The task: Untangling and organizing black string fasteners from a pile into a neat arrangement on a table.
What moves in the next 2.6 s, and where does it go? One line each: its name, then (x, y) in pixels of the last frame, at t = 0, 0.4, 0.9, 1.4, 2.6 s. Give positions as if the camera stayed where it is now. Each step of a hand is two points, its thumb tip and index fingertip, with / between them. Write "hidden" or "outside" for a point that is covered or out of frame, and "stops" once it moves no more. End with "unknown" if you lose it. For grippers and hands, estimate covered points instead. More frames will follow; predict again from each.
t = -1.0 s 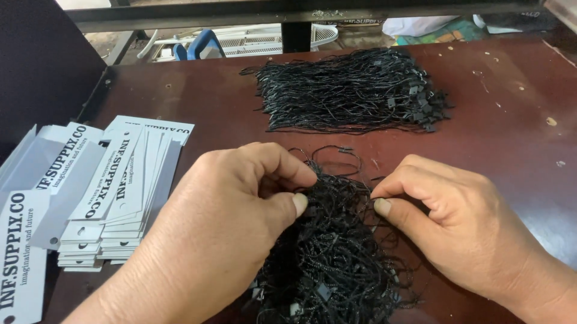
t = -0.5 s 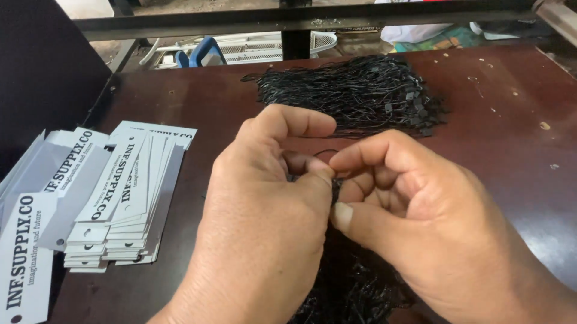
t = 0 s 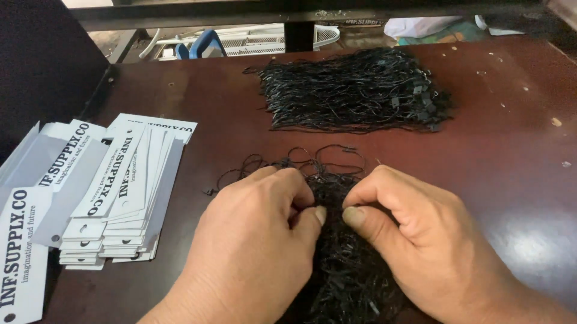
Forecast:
black string fastener: hidden (347, 170) (375, 159) (410, 124) (443, 94)
left hand: (318, 211)/(303, 212) (329, 153)/(324, 177) (378, 181)/(354, 217) (395, 173)/(372, 126) (408, 143)/(411, 173)
right hand: (350, 209)/(353, 215) (358, 191)/(360, 162) (364, 155)/(374, 150) (444, 77)/(432, 58) (491, 39)/(494, 33)

